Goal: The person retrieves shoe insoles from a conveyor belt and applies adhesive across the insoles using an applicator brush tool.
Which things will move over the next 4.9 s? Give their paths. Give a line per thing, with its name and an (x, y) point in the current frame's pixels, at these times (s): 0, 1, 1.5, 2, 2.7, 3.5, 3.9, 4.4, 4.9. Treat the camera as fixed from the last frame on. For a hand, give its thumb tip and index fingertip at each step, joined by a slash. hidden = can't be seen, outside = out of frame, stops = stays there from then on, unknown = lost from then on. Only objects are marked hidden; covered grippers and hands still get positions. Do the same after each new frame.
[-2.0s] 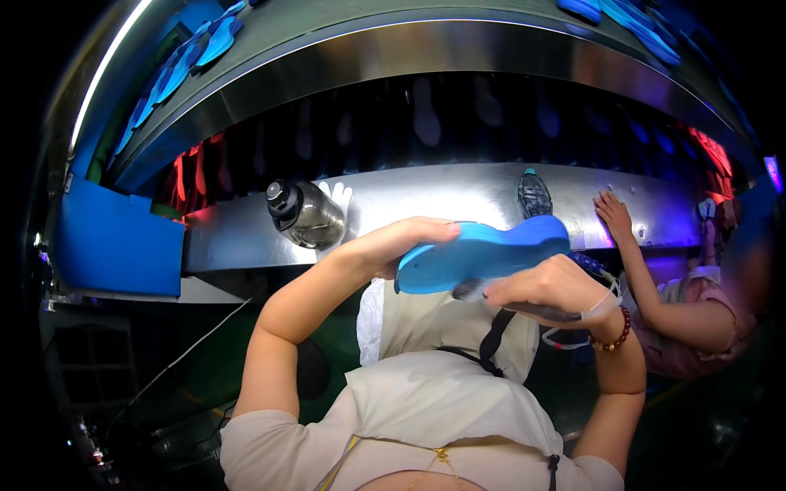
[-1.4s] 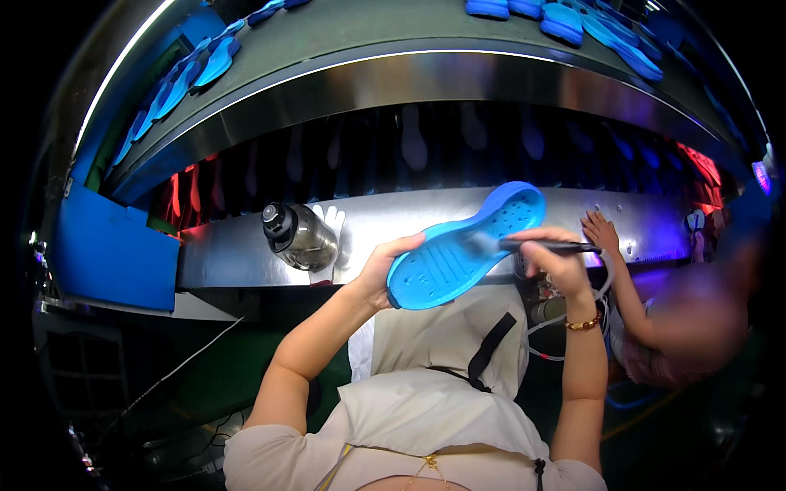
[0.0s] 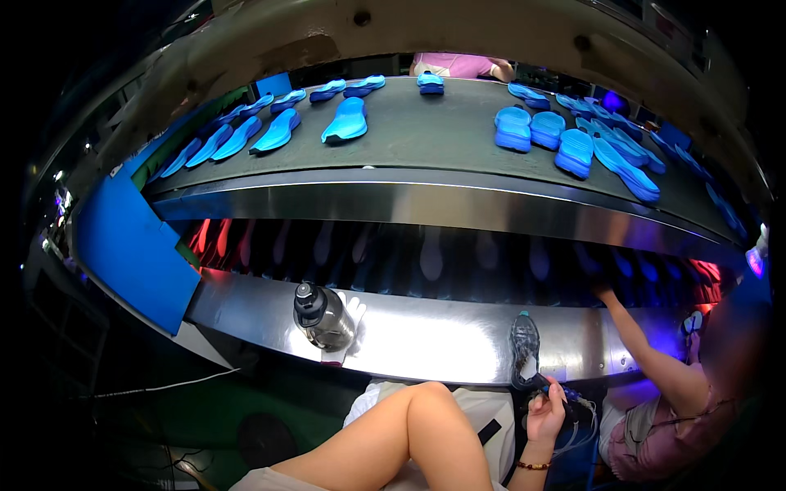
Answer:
black-handled adhesive brush: (544, 385) (546, 385) (548, 385) (550, 385) (549, 383) (557, 380) (570, 381) (584, 381) (541, 335)
blue shoe insole: (512, 128) (512, 128) (512, 128) (512, 128) (512, 128) (512, 128) (516, 151) (470, 333) (495, 370)
left hand: (561, 453)/outside (551, 450)/(568, 482) (554, 450)/(571, 475) (562, 452)/(577, 470) (570, 468)/(581, 477) (515, 147)/(509, 130) (514, 164)/(504, 156) (448, 316)/(489, 323) (460, 333)/(514, 349)

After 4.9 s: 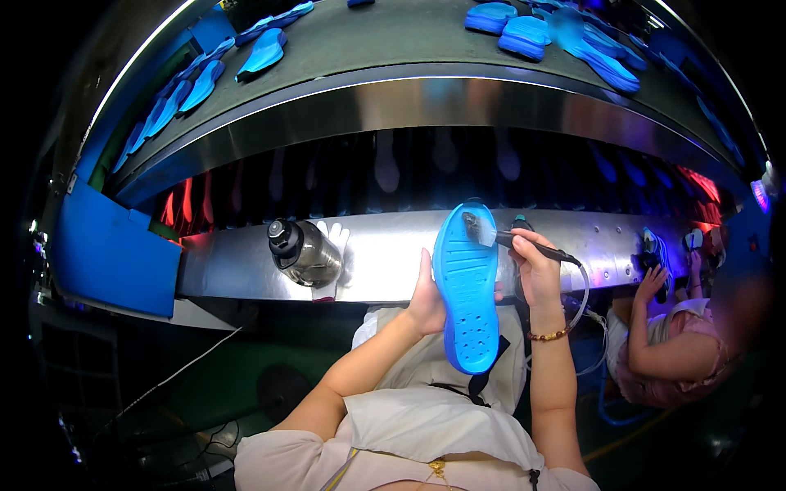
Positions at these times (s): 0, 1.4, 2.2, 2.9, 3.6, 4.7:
black-handled adhesive brush: (518, 242) (508, 314) (514, 302) (527, 341) (541, 300) (500, 342)
blue shoe insole: (468, 287) (422, 234) (426, 214) (495, 281) (467, 283) (424, 252)
left hand: (423, 248)/(490, 260) (353, 231)/(441, 205) (352, 205)/(446, 185) (457, 263)/(482, 272) (413, 252)/(444, 264) (362, 214)/(439, 203)
right hand: (516, 242)/(512, 232) (499, 322)/(496, 307) (519, 309)/(514, 293) (513, 351)/(503, 336) (529, 313)/(526, 297) (484, 341)/(481, 325)

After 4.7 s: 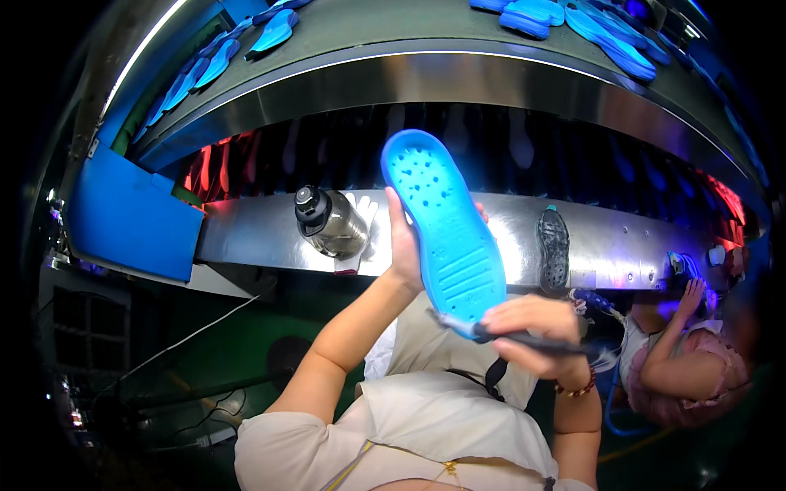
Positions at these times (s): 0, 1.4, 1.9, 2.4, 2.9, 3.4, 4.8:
black-handled adhesive brush: (516, 338) (504, 351) (538, 332) (553, 299) (554, 293) (594, 168) (574, 127)
blue shoe insole: (446, 233) (495, 177) (508, 282) (496, 259) (487, 208) (322, 16) (322, 16)
blue shoe insole: (531, 16) (531, 16) (531, 16) (531, 16) (531, 16) (531, 16) (569, 31)
left hand: (384, 188)/(466, 184) (442, 174)/(497, 180) (491, 255)/(501, 267) (469, 238)/(491, 248) (434, 196)/(473, 197) (383, 15)/(378, 16) (630, 95)/(627, 64)
right hand: (499, 334)/(497, 317) (493, 346)/(490, 334) (526, 338)/(518, 326) (546, 313)/(534, 296) (563, 287)/(554, 278) (585, 154)/(617, 119) (567, 121)/(585, 93)

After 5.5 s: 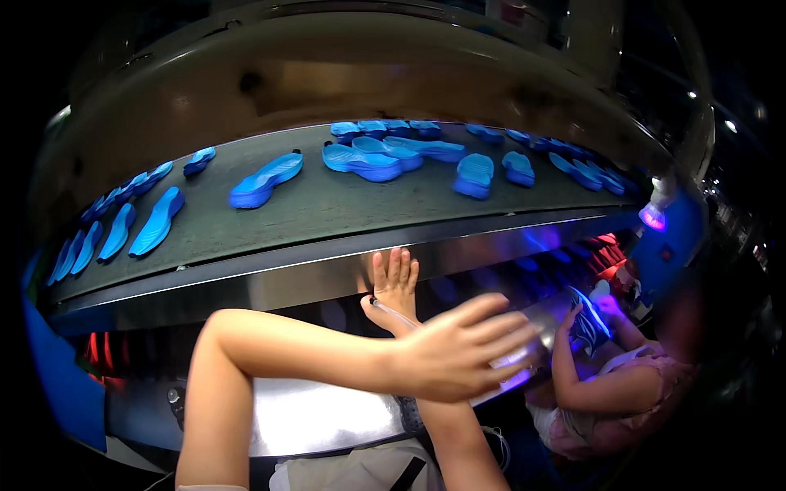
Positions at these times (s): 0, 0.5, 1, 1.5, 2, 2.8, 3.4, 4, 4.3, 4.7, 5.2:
black-handled adhesive brush: (372, 298) (397, 327) (422, 354) (421, 402) (353, 398) (343, 460) (361, 457) (375, 450) (373, 458) (391, 431) (403, 474)
blue shoe insole: (267, 179) (259, 183) (262, 337) (308, 441) (332, 439) (329, 433) (337, 434) (349, 428) (341, 428) (319, 404) (288, 397)
left hand: (493, 369)/(526, 341) (251, 221)/(236, 208) (265, 402)/(259, 360) (260, 428)/(322, 413) (276, 419)/(337, 411) (270, 411)/(328, 402) (280, 411)/(341, 404) (290, 404)/(350, 397) (280, 404)/(342, 392) (252, 396)/(331, 376) (226, 394)/(292, 364)
right hand: (369, 292)/(375, 254) (373, 289)/(388, 248) (414, 340)/(408, 336) (418, 410)/(415, 392) (343, 400)/(340, 390) (334, 456)/(323, 444) (352, 457)/(341, 445) (369, 450)/(357, 441) (368, 457)/(359, 445) (384, 453)/(375, 441) (392, 464)/(384, 453)

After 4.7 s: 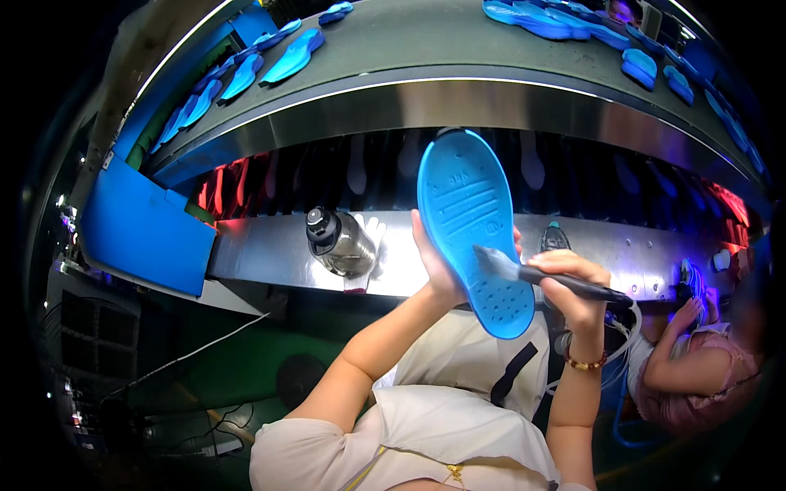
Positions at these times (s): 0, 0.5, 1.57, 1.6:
black-handled adhesive brush: (550, 279) (537, 336) (552, 336) (550, 318)
blue shoe insole: (475, 233) (444, 219) (529, 252) (529, 259)
left hand: (404, 208)/(500, 203) (373, 202)/(460, 180) (480, 243)/(509, 258) (483, 247)/(510, 261)
right hand: (532, 303)/(530, 285) (529, 320)/(529, 304) (527, 348)/(519, 332) (531, 335)/(523, 319)

